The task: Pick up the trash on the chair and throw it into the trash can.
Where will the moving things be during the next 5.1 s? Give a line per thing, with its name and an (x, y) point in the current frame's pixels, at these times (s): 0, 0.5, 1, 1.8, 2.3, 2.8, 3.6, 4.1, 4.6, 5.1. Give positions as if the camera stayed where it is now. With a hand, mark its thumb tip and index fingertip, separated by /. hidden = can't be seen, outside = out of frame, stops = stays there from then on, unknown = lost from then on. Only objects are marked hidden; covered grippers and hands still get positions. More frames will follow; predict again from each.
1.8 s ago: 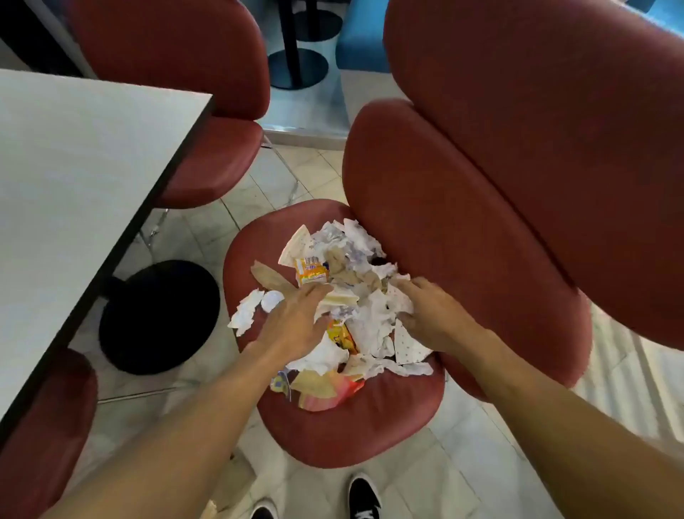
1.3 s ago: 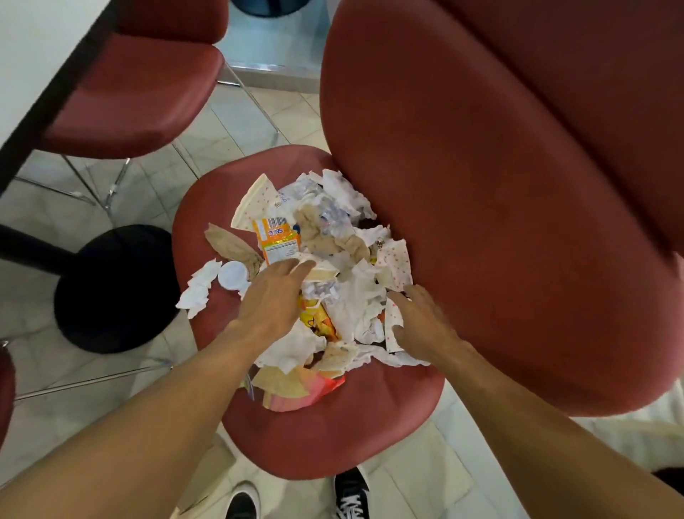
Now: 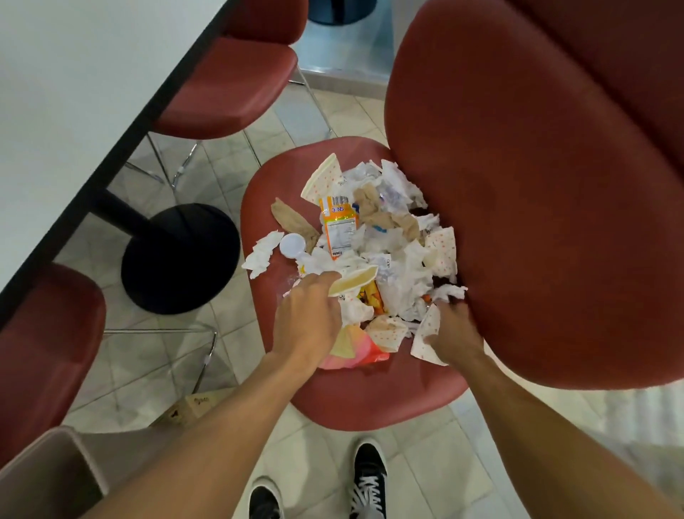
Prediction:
flattened paper cup with yellowish inside: (352, 281) (334, 284) (105, 360) outside hidden hidden hidden hidden hidden hidden
flattened dotted paper cup: (427, 336) (442, 307) (201, 346) outside hidden hidden hidden hidden hidden hidden
white bottle cap: (292, 245) (292, 245) (292, 245) (292, 245) (292, 245) (292, 245) (292, 245) (276, 261) (255, 282) (140, 391)
crushed dotted paper cup: (441, 251) (441, 251) (441, 251) (441, 251) (441, 251) (441, 251) (438, 243) (411, 237) (316, 257) (214, 354)
left hand: (327, 294)/(338, 269) (304, 307)/(319, 279) (82, 391)/(91, 347) outside (68, 474)/(70, 429) (312, 302)/(305, 272) (324, 235)/(324, 233) (289, 256)/(299, 237) (243, 297)/(260, 268) (147, 403)/(143, 366)
right hand: (424, 339)/(436, 308) (444, 303)/(434, 295) (239, 326)/(237, 318) outside (205, 414)/(218, 380) (395, 278)/(396, 266) (442, 258)/(432, 231) (412, 231)/(407, 210) (306, 265)/(297, 251) (191, 368)/(189, 350)

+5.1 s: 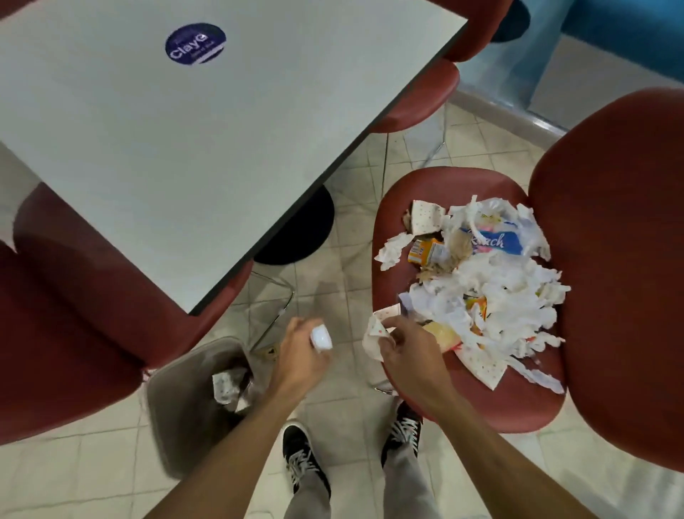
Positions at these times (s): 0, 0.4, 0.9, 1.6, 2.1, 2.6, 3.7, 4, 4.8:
white bottle cap: (321, 338) (206, 404) hidden hidden hidden hidden hidden hidden hidden
crushed dotted paper cup: (381, 331) (255, 379) (217, 397) hidden hidden hidden hidden hidden hidden
yellow and pink wrapper: (442, 337) (442, 337) (442, 337) (442, 337) (442, 337) (446, 342) (415, 313) (342, 321) (156, 402)
white tissue piece: hidden hidden hidden hidden (479, 337) (485, 343) (463, 333) (385, 328) (156, 414)
left hand: (327, 350)/(324, 320) (217, 416)/(207, 385) (209, 439)/(191, 404) (386, 376)/(378, 344) (444, 350)/(422, 313) (457, 365)/(423, 323) (414, 321)/(414, 336) (334, 340)/(334, 345) (118, 420)/(112, 442)
right hand: (383, 340)/(378, 325) (255, 385)/(251, 371) (228, 404)/(225, 394) (440, 354)/(442, 336) (468, 336)/(479, 311) (497, 325)/(491, 321) (475, 280)/(468, 276) (396, 289)/(388, 286) (179, 376)/(169, 380)

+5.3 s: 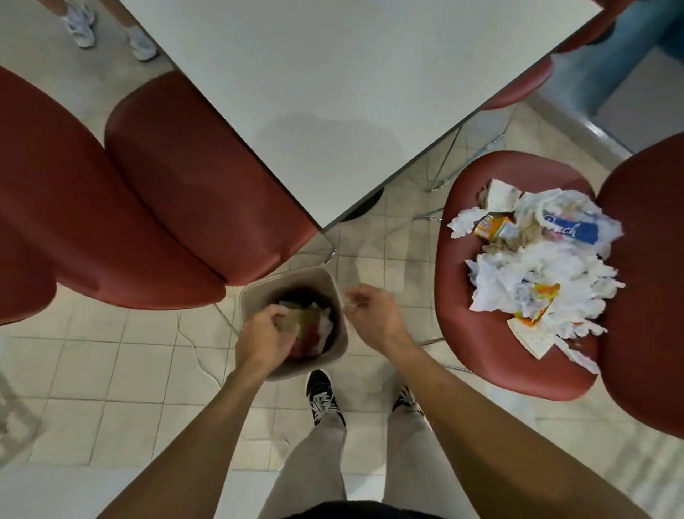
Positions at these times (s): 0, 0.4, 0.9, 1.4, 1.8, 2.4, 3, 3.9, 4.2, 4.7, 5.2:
large white tissue: (493, 285) (493, 285) (493, 285) (486, 285) (501, 295) (456, 306) (290, 324) (301, 301) stops
flat dotted paper cup: (532, 336) (532, 336) (532, 336) (532, 335) (572, 339) (536, 315) (363, 297) hidden hidden hidden hidden
crumpled printed paper: hidden hidden (528, 302) (528, 302) (528, 302) (528, 302) (528, 302) (528, 302) (528, 302) (526, 300) (554, 308)
left hand: (298, 324)/(290, 310) (408, 312)/(402, 298) (501, 302)/(493, 289) (501, 288)/(491, 295) (528, 291)/(518, 297) (479, 300)/(470, 308) (295, 317)/(289, 329) (401, 312)/(404, 301) (488, 296)/(484, 288) (517, 286)/(514, 276) (517, 293)/(519, 292)
right hand: (347, 307)/(344, 294) (485, 323)/(479, 314) (558, 350)/(555, 343) (547, 346)/(555, 343) (589, 343)/(597, 340) (555, 325)/(565, 314) (379, 305)/(382, 289) (488, 322)/(492, 310) (539, 317)/(548, 309) (530, 297)/(534, 284) (571, 311)/(565, 306)

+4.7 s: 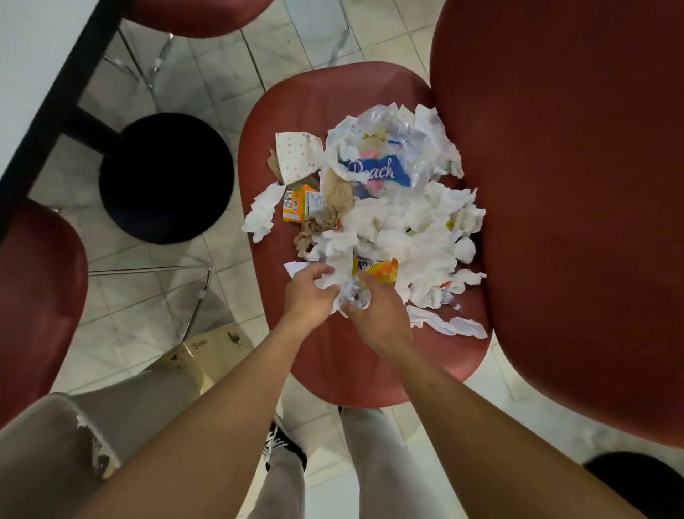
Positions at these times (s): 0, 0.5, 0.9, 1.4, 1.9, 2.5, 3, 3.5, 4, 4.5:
white tissue sheet: (336, 273) (332, 293) (339, 328) (212, 439) outside outside hidden hidden hidden hidden
crumpled printed paper: (357, 294) (385, 298) (403, 326) (305, 370) (48, 472) outside outside hidden hidden hidden
crumpled bluish-white paper: (296, 269) (296, 269) (296, 269) (296, 269) (296, 269) (296, 269) (296, 269) (296, 269) (309, 282) (308, 288)
yellow snack wrapper: (378, 270) (378, 270) (378, 270) (378, 270) (378, 270) (378, 270) (378, 270) (378, 270) (378, 270) (367, 293)
left hand: (334, 285)/(332, 269) (323, 307)/(328, 302) (327, 344)/(330, 338) (202, 438)/(194, 450) outside outside outside (178, 404)/(173, 397) (310, 307)/(301, 270) (297, 307)/(303, 276)
right hand: (347, 300)/(357, 272) (395, 303)/(387, 299) (421, 321)/(414, 316) (311, 382)/(307, 385) (35, 491)/(24, 497) outside outside (238, 390)/(239, 364) (372, 288)/(399, 258) (371, 276)/(379, 292)

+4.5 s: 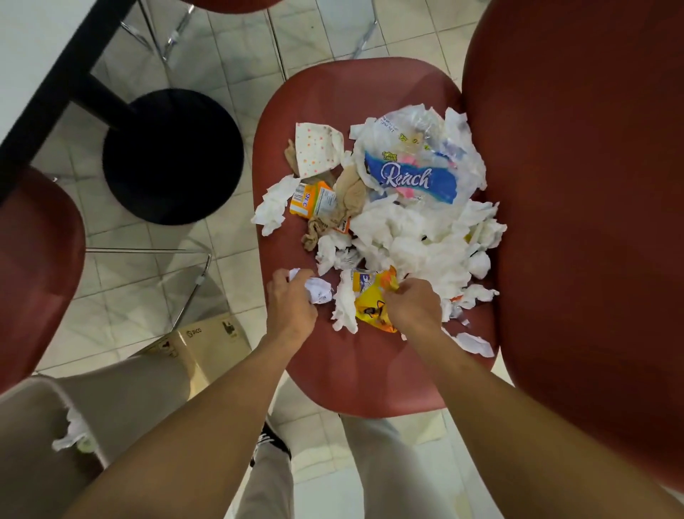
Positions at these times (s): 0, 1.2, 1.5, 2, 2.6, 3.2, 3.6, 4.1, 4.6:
crumpled bluish-white paper: (313, 287) (99, 381) (34, 436) (65, 449) stops
yellow snack wrapper: (375, 299) (191, 352) (118, 389) (82, 414) stops
crumpled white tissue: (344, 303) (344, 303) (344, 303) (344, 303) (344, 303) (370, 308) (367, 310) (337, 318) (183, 378)
long twisted tissue strip: (472, 344) (472, 344) (472, 344) (472, 344) (472, 344) (472, 344) (422, 334) (386, 330) (245, 391)
left hand: (302, 306)/(311, 275) (27, 463)/(31, 451) outside outside (157, 414)/(147, 386) (380, 336)/(364, 296) (368, 329)/(367, 294) (341, 330)/(333, 313) (175, 408)/(157, 379)
right hand: (383, 282)/(389, 300) (120, 401)/(137, 406) outside/(9, 475) outside/(20, 488) (255, 385)/(266, 385) (432, 337)/(453, 326) (410, 329)/(425, 324) (399, 336)/(399, 331) (261, 387)/(251, 390)

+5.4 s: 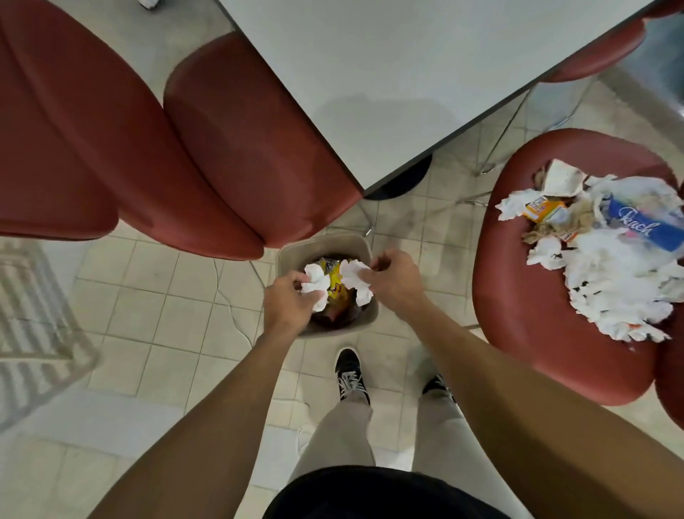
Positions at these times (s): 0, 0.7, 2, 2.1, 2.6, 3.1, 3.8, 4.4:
small tissue wad: hidden hidden (594, 311) (590, 312) (603, 310) (580, 290) (405, 268) (319, 290)
small tissue scrap: hidden hidden (612, 324) (610, 326) (634, 335) (621, 302) (443, 268) (343, 294)
left hand: (321, 294)/(310, 283) (377, 281)/(373, 264) (593, 319)/(592, 300) (586, 316)/(584, 299) (599, 311)/(591, 310) (569, 295)/(570, 299) (400, 277)/(401, 262) (321, 287)/(314, 288)
right hand: (361, 270)/(372, 270) (443, 268)/(441, 270) (612, 333)/(611, 312) (614, 334)/(608, 316) (633, 343)/(623, 334) (623, 310)/(618, 306) (446, 274)/(437, 272) (354, 299)/(350, 279)

